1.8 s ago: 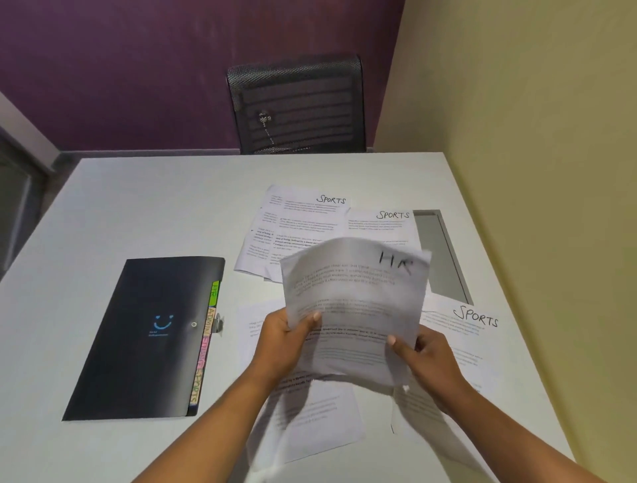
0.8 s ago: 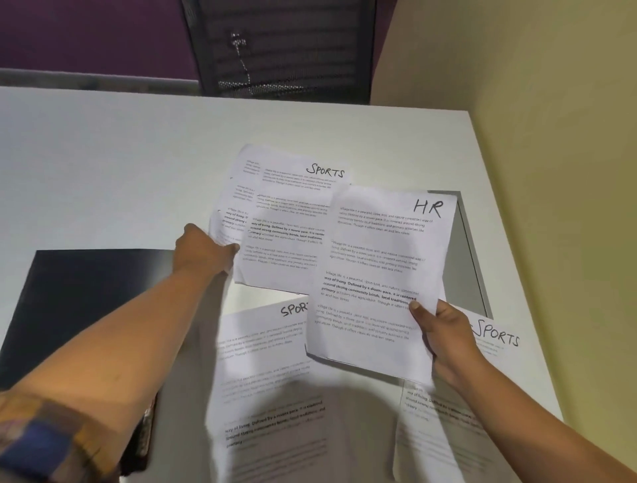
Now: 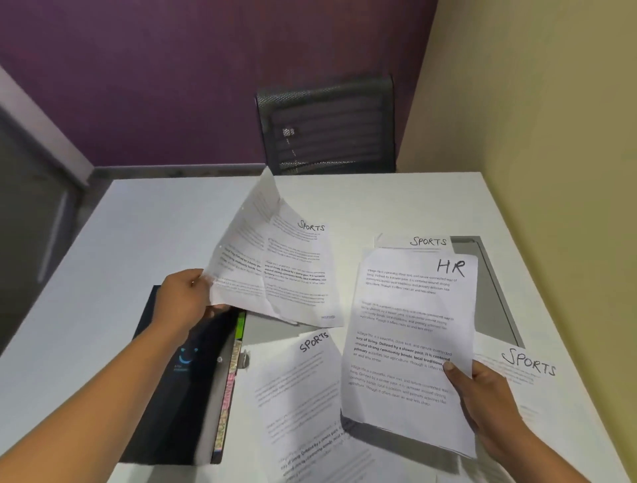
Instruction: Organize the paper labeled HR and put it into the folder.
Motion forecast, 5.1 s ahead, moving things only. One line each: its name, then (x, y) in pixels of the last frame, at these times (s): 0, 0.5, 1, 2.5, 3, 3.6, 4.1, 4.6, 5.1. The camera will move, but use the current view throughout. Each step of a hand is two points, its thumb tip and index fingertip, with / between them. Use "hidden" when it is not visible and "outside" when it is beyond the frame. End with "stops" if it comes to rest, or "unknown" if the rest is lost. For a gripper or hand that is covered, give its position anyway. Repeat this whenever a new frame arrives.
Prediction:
stack of papers labeled HR: (411, 344) (426, 370) (483, 335) (401, 397) (415, 369) (429, 419) (411, 398) (378, 420) (339, 424)
sheet labeled HR: (244, 244) (238, 252) (400, 373) (384, 425) (415, 390) (427, 423) (410, 399) (377, 422) (342, 422)
sheet labeled SPORTS: (299, 274) (336, 269) stops
left hand: (208, 276)/(221, 279) (187, 314)/(196, 304) (326, 431)/(339, 422) (361, 439)/(345, 404) (384, 413)/(361, 383) (379, 400)/(385, 405) (358, 390)/(355, 372) (313, 462)/(319, 453) (247, 467)/(254, 473)
right hand: (445, 364)/(437, 362) (463, 392)/(455, 389) (450, 377)/(446, 375) (438, 454)/(434, 416) (453, 417)/(463, 396) (462, 417)/(467, 402) (458, 383)/(452, 379) (411, 422)/(410, 403) (379, 438)/(376, 442)

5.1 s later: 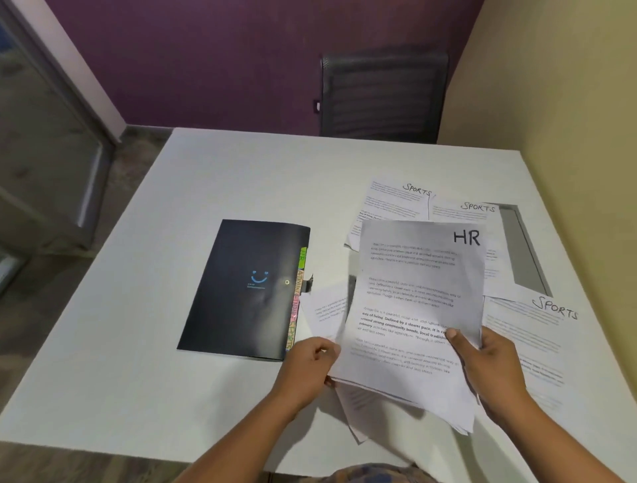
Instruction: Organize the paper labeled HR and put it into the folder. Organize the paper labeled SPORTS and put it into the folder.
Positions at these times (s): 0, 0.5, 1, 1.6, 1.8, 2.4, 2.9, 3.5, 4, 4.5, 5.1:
black folder with smiley logo: (249, 286) (247, 285) (235, 276) (235, 290) (237, 292) (248, 295) (256, 289) (264, 311) (254, 309) stops
stack of papers labeled HR: (414, 317) (409, 341) (396, 307) (317, 274) (300, 286) (284, 289) (282, 256) hidden hidden hidden hidden
sheet labeled HR: (414, 319) (409, 343) (396, 309) (317, 276) (300, 288) (284, 289) hidden hidden hidden hidden hidden
sheet labeled SPORTS: (328, 314) (328, 314) (328, 314) (328, 314) (328, 314) (328, 314) (328, 314) (328, 314) (371, 340) (388, 349) (413, 333)
sheet labeled SPORTS: (532, 359) (532, 359) (532, 359) (532, 359) (532, 359) (532, 359) (532, 359) (532, 359) (532, 359) (550, 360) outside
left hand: (336, 345)/(340, 352) (290, 335)/(249, 304) (256, 330)/(244, 316) (248, 326)/(242, 338) (252, 329)/(248, 340) (276, 344)/(263, 329) (269, 327)/(274, 333) (314, 357)/(307, 345) (380, 365)/(342, 369) (404, 382)/(408, 386) (415, 360)/(420, 352)
right hand: (447, 330)/(444, 332) (436, 362)/(436, 358) (427, 318)/(420, 316) (351, 280)/(360, 303) (332, 288)/(339, 308) (286, 298)/(291, 280) (283, 312)/(286, 302) (415, 359)/(417, 355) (548, 391)/(551, 389) (548, 373)/(569, 380) outside/(628, 357)

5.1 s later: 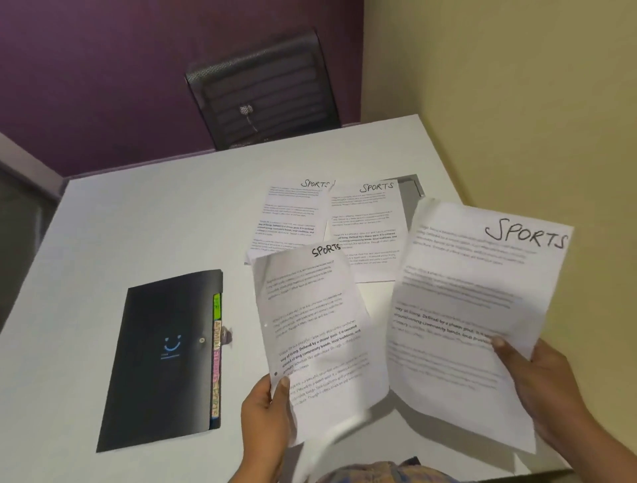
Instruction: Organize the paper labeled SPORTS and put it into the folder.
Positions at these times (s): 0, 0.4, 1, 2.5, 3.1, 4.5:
sheet labeled SPORTS: (318, 339) (198, 304) (148, 246) (112, 191) (94, 213) (21, 295)
sheet labeled SPORTS: (473, 319) (341, 326) (315, 308) (220, 264) (211, 279) (242, 275)
sheet labeled SPORTS: (291, 219) (291, 219) (291, 219) (267, 191) (293, 187) (259, 266)
sheet labeled SPORTS: (366, 229) (366, 229) (366, 229) (303, 210) (323, 211) (338, 296)
left hand: (284, 381)/(292, 370) (291, 357)/(302, 351) (270, 338)/(281, 328) (190, 302)/(198, 294) (183, 318)/(190, 309) (252, 309)/(269, 298)
right hand: (494, 334)/(491, 325) (370, 332)/(379, 319) (350, 309)/(350, 305) (309, 229)/(332, 233) (331, 243)/(338, 250) (384, 332)/(374, 325)

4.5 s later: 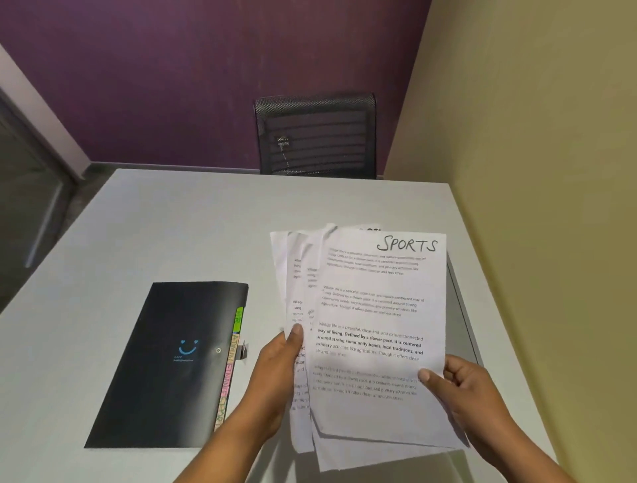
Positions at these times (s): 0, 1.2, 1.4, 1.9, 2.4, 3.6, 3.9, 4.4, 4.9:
sheet labeled SPORTS: (282, 274) (296, 295) (291, 290) (326, 255) (322, 218) (337, 263) (333, 285) (344, 264) (356, 282)
sheet labeled SPORTS: (302, 294) (297, 320) (286, 322) (326, 278) (397, 270) (336, 318) (335, 318) hidden hidden
sheet labeled SPORTS: (313, 289) (300, 406) (309, 387) (339, 294) (384, 303) hidden hidden hidden hidden
sheet labeled SPORTS: (380, 334) (372, 418) (383, 400) (378, 391) (362, 369) (357, 405) (355, 394) (357, 341) (373, 366)
left hand: (304, 328)/(318, 321) (285, 389)/(290, 378) (296, 375)/(302, 364) (330, 356)/(327, 343) (342, 318)/(336, 305) (319, 310)/(318, 304) (332, 358)/(317, 340) (332, 311)/(329, 309) (322, 335)/(326, 336)
right hand: (422, 378)/(413, 369) (419, 455)/(410, 441) (407, 398)/(403, 400) (397, 407)/(394, 383) (403, 328)/(411, 315) (393, 401)/(404, 393) (404, 395)/(396, 393) (381, 336)/(378, 327) (385, 348)/(385, 347)

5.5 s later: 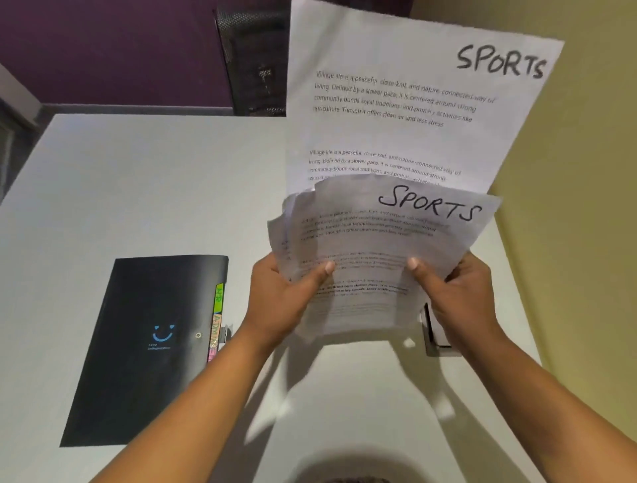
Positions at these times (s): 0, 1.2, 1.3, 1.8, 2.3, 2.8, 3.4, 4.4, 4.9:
sheet labeled SPORTS: (403, 119) (377, 241) (370, 252) hidden hidden hidden hidden hidden hidden
sheet labeled SPORTS: (373, 259) (375, 381) (380, 386) (451, 364) (467, 365) (424, 344) (348, 337) (350, 361) (358, 357)
left hand: (328, 265)/(327, 251) (291, 269)/(300, 263) (295, 270)/(302, 265) (337, 326)/(334, 324) (444, 353)/(435, 345) (368, 383)/(387, 354) (296, 339)/(301, 322) (207, 396)/(160, 371) (191, 399)/(188, 358)
right hand: (408, 261)/(413, 247) (401, 382)/(391, 366) (408, 380)/(399, 366) (474, 382)/(476, 389) (481, 389)/(486, 376) (453, 367)/(445, 355) (368, 338)/(377, 321) (397, 380)/(385, 379) (405, 377)/(389, 372)

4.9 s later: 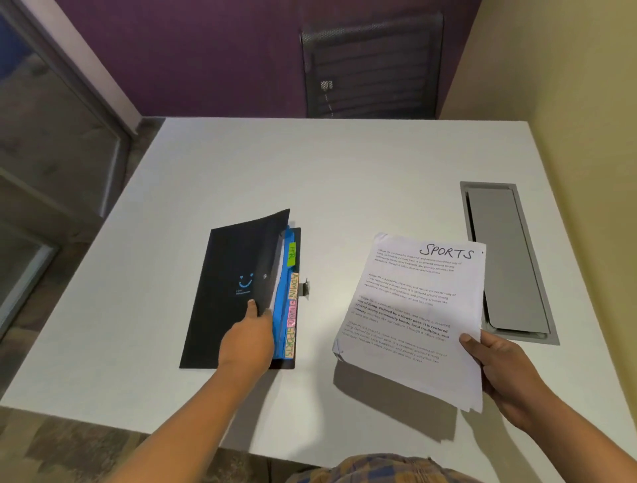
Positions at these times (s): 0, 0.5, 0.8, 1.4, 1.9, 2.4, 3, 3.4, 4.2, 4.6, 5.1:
black folder with smiley logo: (239, 291) (265, 283) (283, 286) (287, 275) (285, 273) (288, 286) (287, 289) (285, 278) (301, 273) (317, 274) (332, 273)
sheet labeled SPORTS: (418, 317) (437, 307) (444, 315) (449, 302) (439, 273) (439, 287) (445, 304) (440, 285) (391, 264) (378, 271) (379, 273)
left hand: (271, 338)/(268, 306) (331, 333)/(289, 283) (318, 346)/(317, 299) (312, 337)/(306, 303) (310, 331)/(304, 303) (315, 348)/(312, 321) (300, 352)/(314, 329) (292, 335)/(297, 312) (322, 330)/(325, 291) (337, 334)/(340, 284) (355, 375)/(354, 315)
right hand: (464, 337)/(448, 332) (481, 333)/(463, 327) (488, 344)/(474, 338) (497, 324)/(479, 325) (488, 292)/(474, 286) (488, 306)/(474, 300) (497, 326)/(480, 321) (492, 304)/(477, 299) (432, 264)/(431, 284) (405, 270)/(406, 289) (398, 273)/(403, 289)

